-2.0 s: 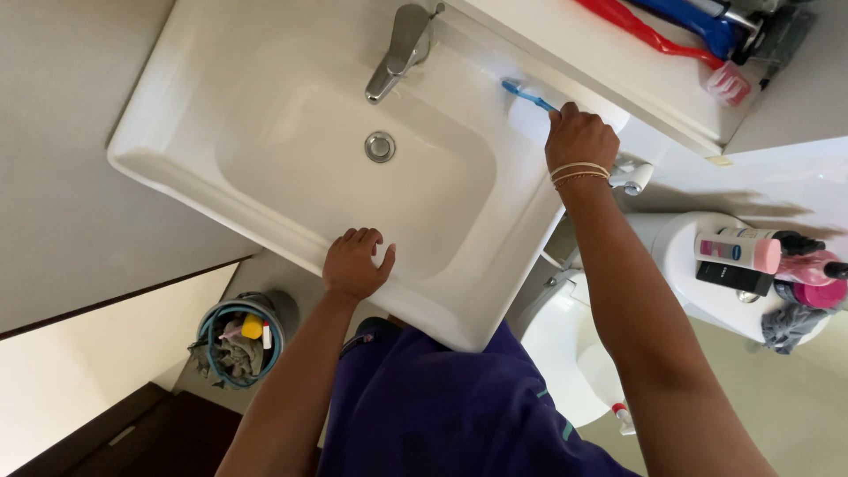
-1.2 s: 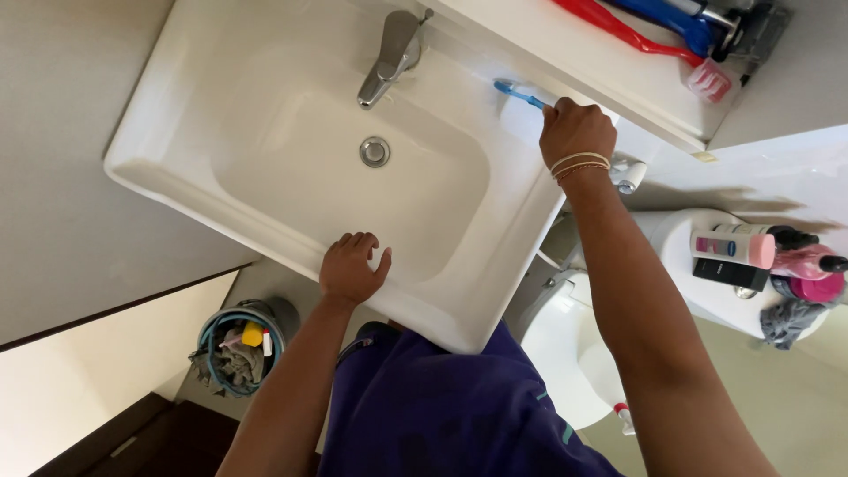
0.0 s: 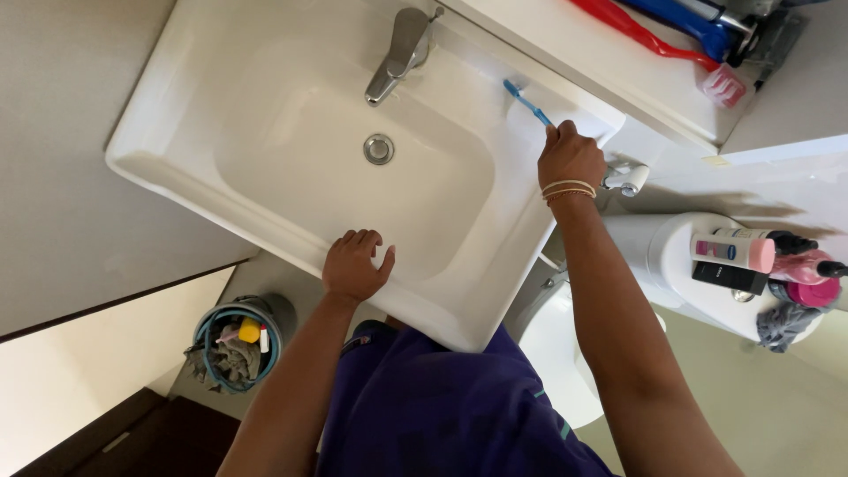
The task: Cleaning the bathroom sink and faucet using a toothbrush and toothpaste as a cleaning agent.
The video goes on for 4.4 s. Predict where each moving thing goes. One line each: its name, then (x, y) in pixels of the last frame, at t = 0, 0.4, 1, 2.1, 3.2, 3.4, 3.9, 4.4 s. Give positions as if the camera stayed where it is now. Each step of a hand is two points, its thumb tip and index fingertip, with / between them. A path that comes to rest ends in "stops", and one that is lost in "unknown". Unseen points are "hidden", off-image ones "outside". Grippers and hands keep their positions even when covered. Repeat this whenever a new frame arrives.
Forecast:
blue and white toothbrush: (535, 111) (458, 116) (435, 99) (433, 113) (435, 111) (446, 106) (448, 87) (446, 104)
right hand: (547, 130)/(555, 147) (481, 130)/(482, 145) (444, 112)/(452, 133) (456, 119)/(461, 144) (464, 121)/(471, 147) (468, 118)/(474, 139) (457, 106)/(456, 131) (459, 126)/(456, 147)

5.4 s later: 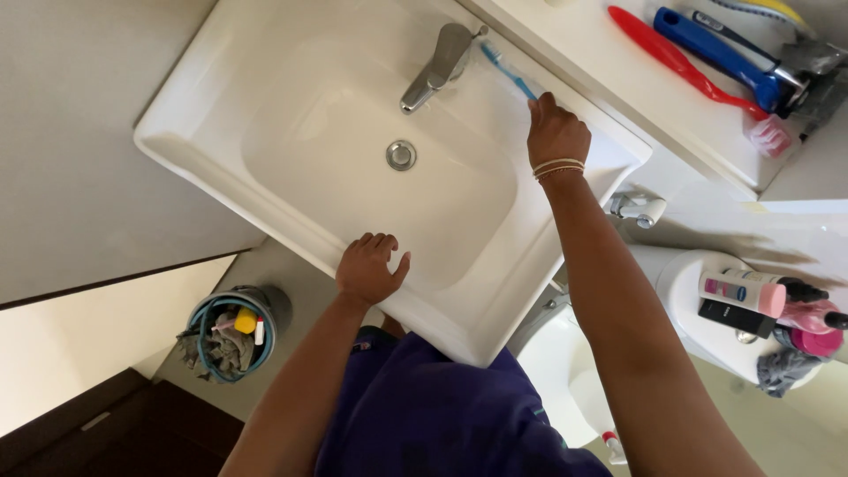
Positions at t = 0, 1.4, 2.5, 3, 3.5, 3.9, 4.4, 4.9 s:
blue and white toothbrush: (517, 81) (522, 180) (482, 161) (465, 145) (478, 167) (475, 180) (506, 174) (497, 175)
left hand: (405, 253)/(391, 252) (404, 255)/(390, 255) (401, 265)/(387, 262) (406, 263)/(393, 258) (403, 263)/(389, 260) (456, 327)/(472, 277) (456, 352)/(485, 313) (439, 295)/(457, 268)
right hand: (533, 100)/(545, 111) (539, 197)/(536, 222) (496, 174)/(510, 181) (476, 155)/(491, 159) (486, 166)/(500, 173) (486, 180)/(501, 193) (521, 186)/(539, 209) (510, 191)/(524, 206)

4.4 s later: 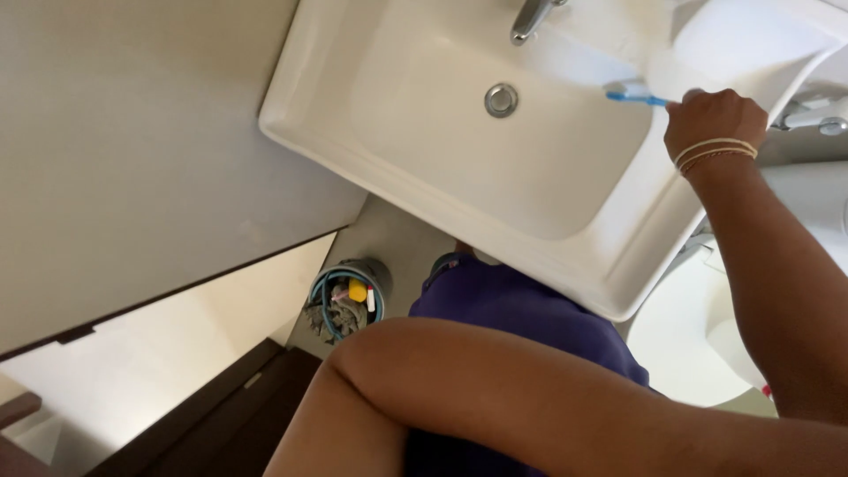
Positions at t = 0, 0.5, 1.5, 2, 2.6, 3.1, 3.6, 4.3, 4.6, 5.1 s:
blue and white toothbrush: (649, 99) (640, 102) (620, 127) (589, 157) (598, 168) (617, 156) (635, 144) (625, 174) (620, 158) (595, 170)
left hand: (659, 291)/(702, 238) (610, 236)/(630, 202) (500, 214)/(493, 200) (497, 210)/(489, 204) stops
right hand: (672, 110)/(698, 133) (661, 116)/(679, 133) (638, 132)/(661, 150) (623, 148)/(639, 162) (630, 155)/(650, 171) (636, 161)/(659, 175) (645, 168)/(675, 180) (656, 162)/(693, 175) (648, 142)/(684, 156) (626, 159)/(647, 171)

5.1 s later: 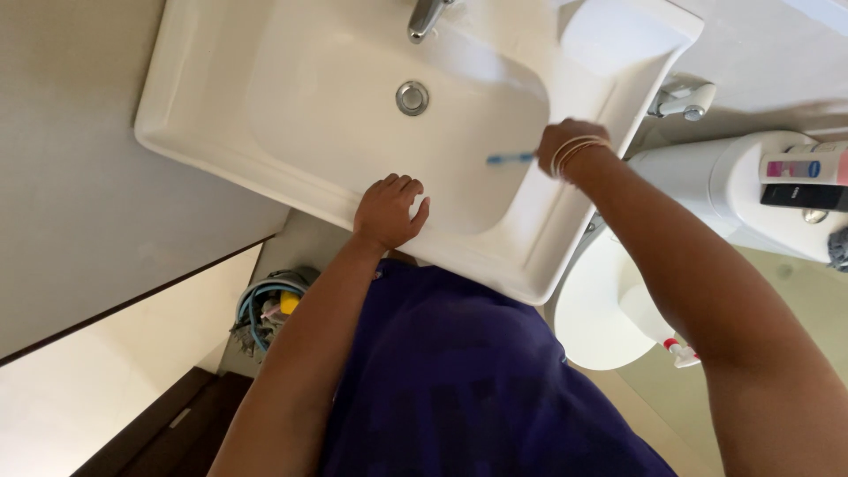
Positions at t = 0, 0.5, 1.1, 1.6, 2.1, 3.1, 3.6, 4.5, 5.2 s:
blue and white toothbrush: (521, 158) (530, 139) (422, 141) (407, 130) (421, 130) (413, 135) (401, 123) (393, 124) (393, 118)
left hand: (424, 201)/(417, 198) (423, 201)/(416, 198) (424, 205)/(417, 203) (417, 210)/(412, 210) (413, 207)/(410, 205) (412, 205)/(407, 204) (409, 206)/(404, 205) (394, 141)/(397, 149) (373, 111)/(370, 122)
right hand: (548, 146)/(567, 157) (543, 143)/(566, 159) (438, 154)/(435, 160) (430, 141)/(430, 151) (429, 155)/(426, 161) (431, 163)/(435, 167) (422, 141)/(419, 146) (406, 163)/(399, 175) (476, 177)/(458, 189)

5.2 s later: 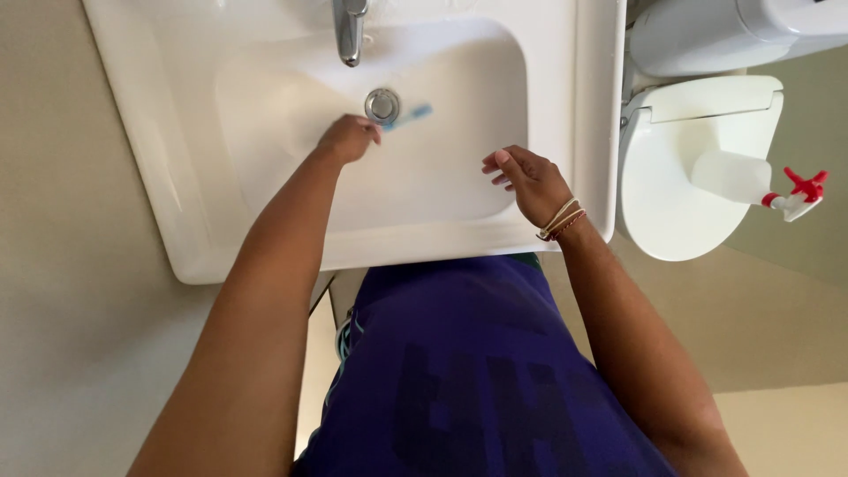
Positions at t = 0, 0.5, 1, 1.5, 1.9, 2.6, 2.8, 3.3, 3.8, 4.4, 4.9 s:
blue and white toothbrush: (394, 123) (402, 147) (383, 101) (410, 130) (410, 107) (370, 91) (403, 126) (413, 114) (361, 92) (394, 89) (434, 97)
left hand: (372, 128)/(376, 140) (368, 141)/(374, 152) (375, 120)/(372, 132) (388, 129)/(384, 141) (401, 125)/(392, 139) (360, 104)/(353, 115) (378, 125)/(373, 132) (396, 124)/(392, 135) (350, 103)/(348, 118) (383, 100)/(379, 114) (422, 109)/(412, 126)

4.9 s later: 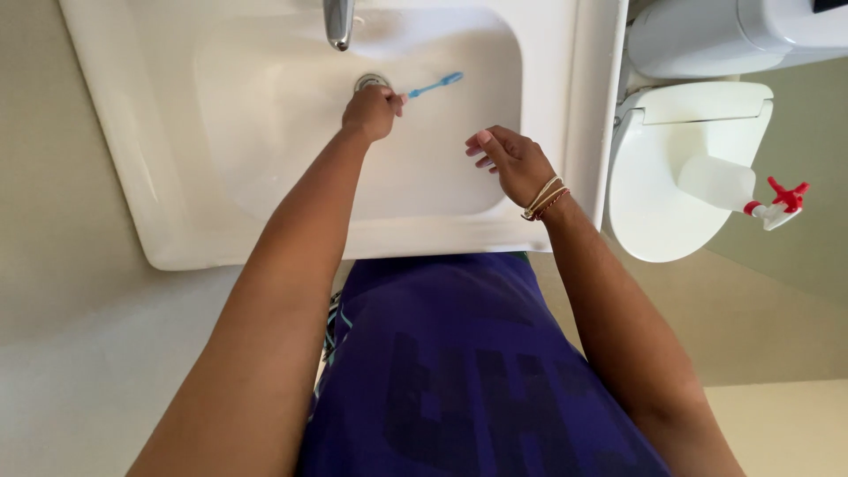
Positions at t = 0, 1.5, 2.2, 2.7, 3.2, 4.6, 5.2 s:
blue and white toothbrush: (421, 90) (397, 99) (375, 117) (395, 157) (386, 116) (390, 112) (404, 107)
left hand: (409, 102)/(399, 119) (378, 114)/(377, 119) (369, 129)/(343, 147) (379, 152)/(353, 154) (374, 126)/(355, 140) (384, 135)/(368, 149) (399, 130)/(378, 148)

